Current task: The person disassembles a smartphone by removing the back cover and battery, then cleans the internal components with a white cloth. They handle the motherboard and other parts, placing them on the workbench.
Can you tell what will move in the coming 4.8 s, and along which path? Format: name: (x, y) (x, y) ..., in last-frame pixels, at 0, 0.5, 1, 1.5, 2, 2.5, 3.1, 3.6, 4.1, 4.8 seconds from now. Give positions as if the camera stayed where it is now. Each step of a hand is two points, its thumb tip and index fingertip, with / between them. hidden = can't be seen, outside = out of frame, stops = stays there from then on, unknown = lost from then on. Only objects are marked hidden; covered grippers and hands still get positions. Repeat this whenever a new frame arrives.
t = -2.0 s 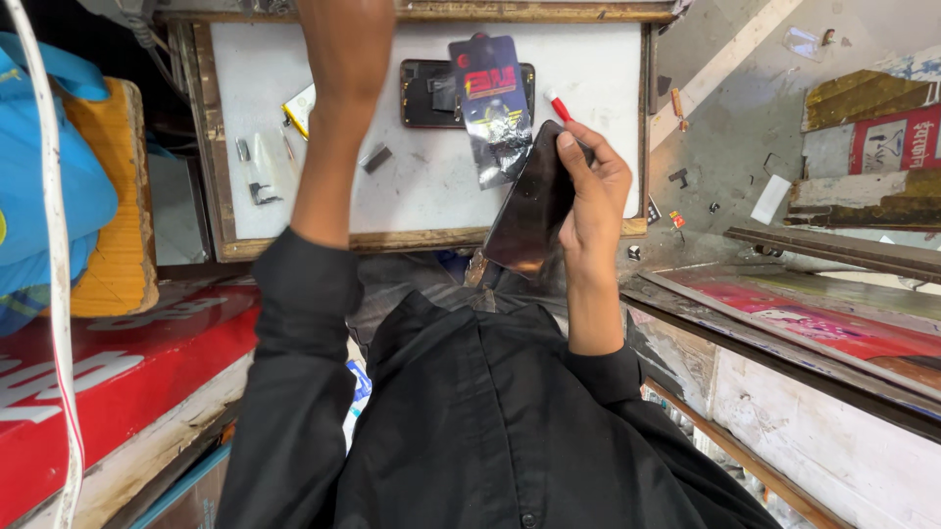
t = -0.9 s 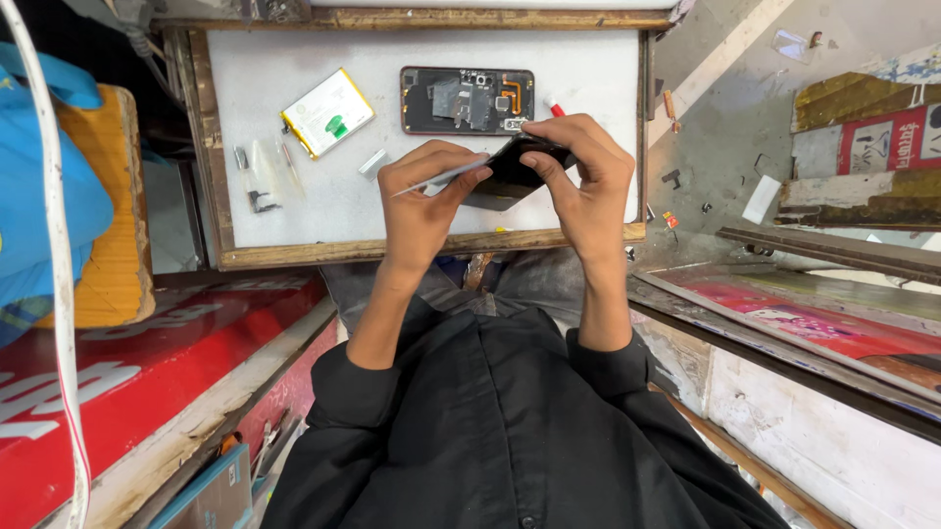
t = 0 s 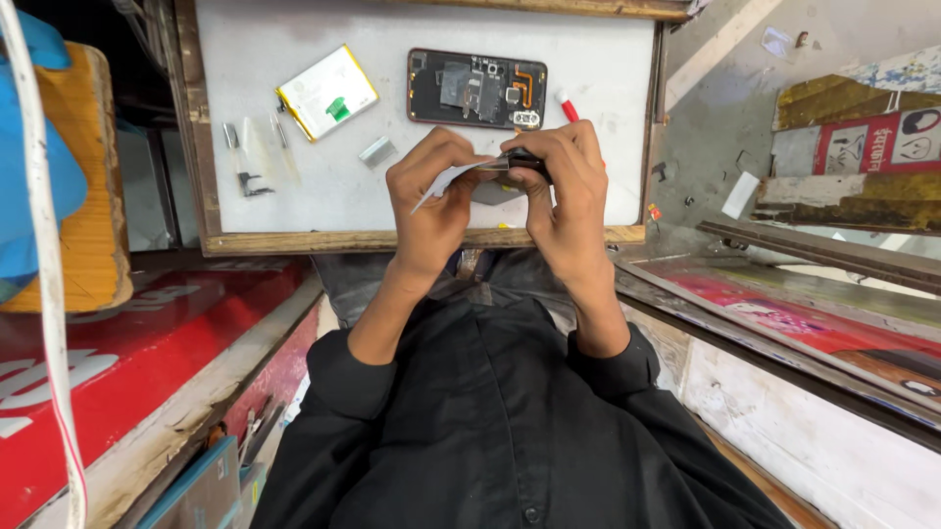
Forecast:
black phone screen and frame assembly: (515, 173) (503, 201) (514, 217) (531, 217) (502, 215) (500, 212) (506, 221) (507, 214) (512, 196) (494, 190)
black printed plastic card with pale back: (448, 179) (446, 202) (443, 231) (479, 257) (494, 249) (460, 272) (520, 280) (471, 268) (423, 222) (401, 219)
left hand: (483, 177)/(486, 166) (463, 207)/(467, 197) (453, 222)/(457, 209) (512, 247)/(510, 217) (497, 240)/(487, 214) (468, 250)/(458, 220) (495, 255)/(485, 236) (475, 254)/(484, 223) (425, 221)/(441, 200) (401, 221)/(410, 191)
right hand: (516, 170)/(513, 151) (515, 190)/(519, 186) (529, 204)/(530, 196) (534, 218)/(523, 202) (502, 239)/(493, 201) (497, 209)/(494, 196) (465, 246)/(493, 216) (523, 216)/(504, 198) (478, 208)/(460, 198) (461, 212)/(424, 151)

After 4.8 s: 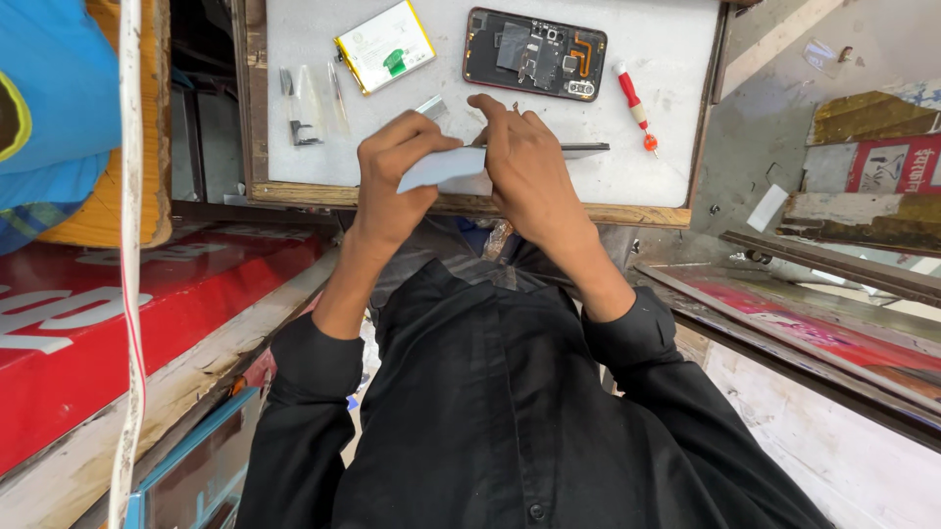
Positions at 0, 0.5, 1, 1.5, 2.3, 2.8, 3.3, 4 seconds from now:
black phone screen and frame assembly: (541, 147) (539, 152) (532, 153) (527, 150) (534, 146) (566, 142) (586, 144) (585, 154)
black printed plastic card with pale back: (444, 169) (453, 178) (447, 170) (460, 175) (491, 179) (547, 41) (590, 29) (592, 32)
left hand: (443, 170)/(459, 138) (442, 174)/(460, 143) (435, 169)/(463, 141) (477, 170)/(470, 146) (504, 158)/(488, 140) unknown
right hand: (503, 170)/(477, 98) (501, 164)/(478, 97) (543, 170)/(554, 136) (551, 157)/(553, 151) (551, 150)/(555, 150) (600, 144)/(614, 128) (625, 144)/(636, 130) (612, 148)/(624, 135)

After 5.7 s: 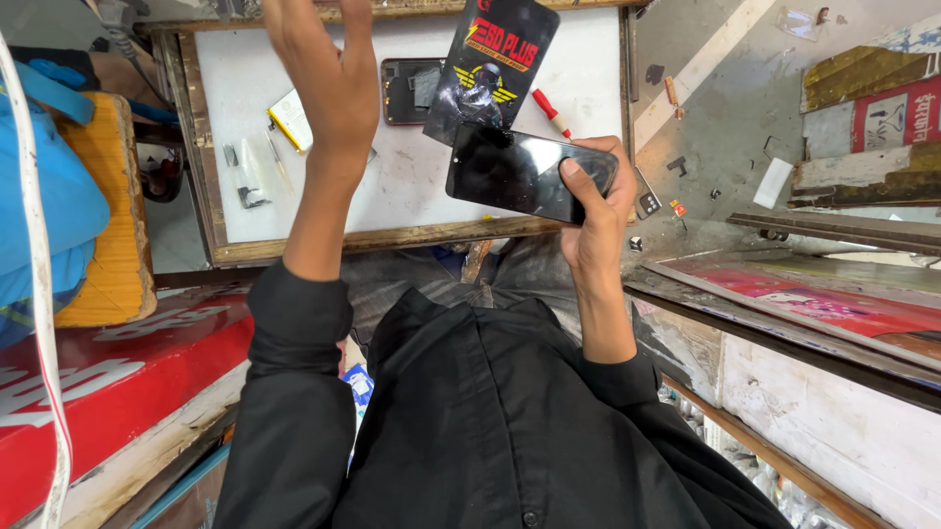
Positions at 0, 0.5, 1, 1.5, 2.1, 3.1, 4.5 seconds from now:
black phone screen and frame assembly: (529, 175) (506, 175) (471, 170) (477, 175) (487, 177) (491, 176) (493, 172)
black printed plastic card with pale back: (491, 68) (445, 101) (424, 176) (433, 206) (479, 217) (494, 221) (501, 214)
left hand: outside (440, 149)/(438, 139) (412, 184)/(418, 160) (439, 204)/(423, 181) (472, 203)/(462, 181) (480, 203)/(473, 186) (486, 199)/(479, 181)
right hand: (567, 164)/(578, 151) (532, 168)/(550, 149) (497, 180)/(505, 155) (502, 177)/(494, 164) (511, 182)/(497, 168) (506, 179)/(495, 170) (503, 175)/(516, 166)

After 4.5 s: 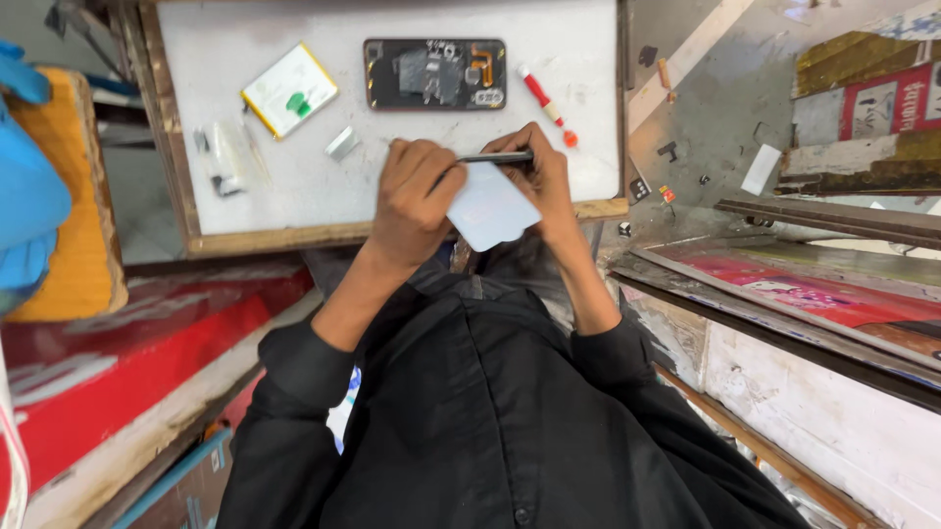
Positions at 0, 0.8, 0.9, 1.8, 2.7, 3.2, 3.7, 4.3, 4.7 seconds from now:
black phone screen and frame assembly: (482, 159) (455, 163) (457, 170) (447, 164) (458, 139) (496, 147) (476, 163) (466, 153) (432, 157)
black printed plastic card with pale back: (491, 206) (532, 205) (524, 215) (438, 215) (414, 197) (321, 114) stops
phone motherboard: hidden hidden hidden (396, 145) (450, 102) (496, 100) (456, 183) (429, 160) (398, 155)
left hand: (476, 188)/(469, 169) (495, 184)/(496, 174) (485, 193)/(485, 174) (403, 202)/(403, 180) (404, 180)/(410, 160) (342, 155)/(279, 118) (419, 177)/(433, 161) (455, 195)/(421, 115) (401, 195)/(404, 105)
right hand: (493, 162)/(506, 154) (489, 176)/(505, 156) (485, 176)/(499, 159) (504, 162)/(495, 148) (478, 172)/(471, 148) (492, 182)/(498, 171) (502, 200)/(519, 187) (485, 188)/(480, 172) (454, 203)/(449, 134)

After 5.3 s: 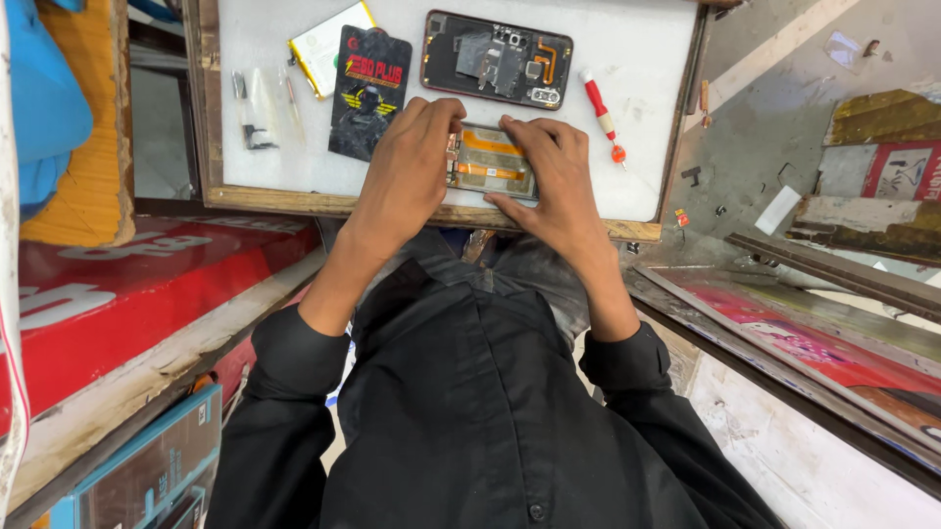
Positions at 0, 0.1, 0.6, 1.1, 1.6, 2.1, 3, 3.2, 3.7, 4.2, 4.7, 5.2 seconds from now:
black phone screen and frame assembly: (482, 159) (486, 157) (488, 158) (490, 160) (491, 151) (486, 120) (502, 126) (486, 138) (469, 150) (470, 140) (469, 146) (476, 140)
phone motherboard: (451, 151) hidden hidden hidden (455, 139) (507, 93) (552, 143) (566, 129) (540, 88) (516, 82) (578, 35) (571, 42)
left hand: (440, 150)/(458, 114) (436, 155)/(462, 116) (450, 155)/(474, 111) (450, 144)/(475, 115) (411, 99)/(413, 79) (504, 168)/(477, 33) (494, 196)/(503, 73) (475, 155)/(489, 60) (464, 89)/(510, 108) (487, 143)/(500, 91) (473, 152)/(488, 95) (472, 126)/(478, 82)
right hand: (489, 200)/(505, 119) (489, 199)/(505, 117) (490, 198)/(510, 116) (492, 200)/(512, 118) (498, 193)/(531, 122) (503, 184)/(531, 106) (566, 156)/(573, 97) (564, 185)/(574, 112) (530, 80)/(524, 52) (512, 80)/(500, 47) (574, 21)/(597, 2) (583, 23)/outside

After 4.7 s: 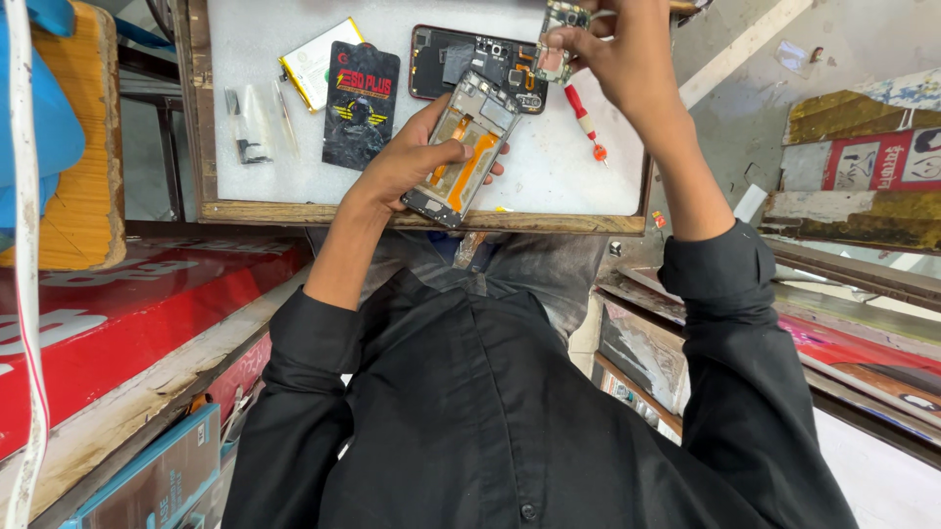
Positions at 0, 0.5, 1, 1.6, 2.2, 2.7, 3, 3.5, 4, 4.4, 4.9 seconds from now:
black phone screen and frame assembly: (462, 150) (470, 143) (501, 130) (523, 143) (547, 131) (543, 154) (541, 176) (554, 192) (536, 159) (535, 148) (538, 145)
black printed plastic card with pale back: (360, 106) (360, 106) (360, 106) (360, 106) (360, 106) (365, 107) (360, 112) (299, 77) (320, 65) stops
small silver razor blade: hidden hidden hidden hidden hidden hidden hidden (377, 124) (384, 130) (494, 126) (514, 124)
left hand: (466, 155)/(477, 101) (465, 129)/(469, 88) (519, 184)/(483, 89) (539, 187)/(491, 110) (507, 158)/(509, 127) (392, 156)/(328, 118) (398, 159)/(328, 122) (289, 92)/(261, 72) (394, 127)/(381, 120) (483, 141)/(483, 116) (497, 154)/(506, 128)
right hand: (556, 29)/(576, 11) (563, 31)/outside (486, 198)/(520, 87) (530, 195)/(545, 99) (565, 148)/(552, 136) (509, 153)/(579, 148) (516, 176)/(577, 158) (541, 196)/(596, 171) (493, 170)/(569, 140) (490, 138)/(555, 111) (486, 143)/(558, 113)

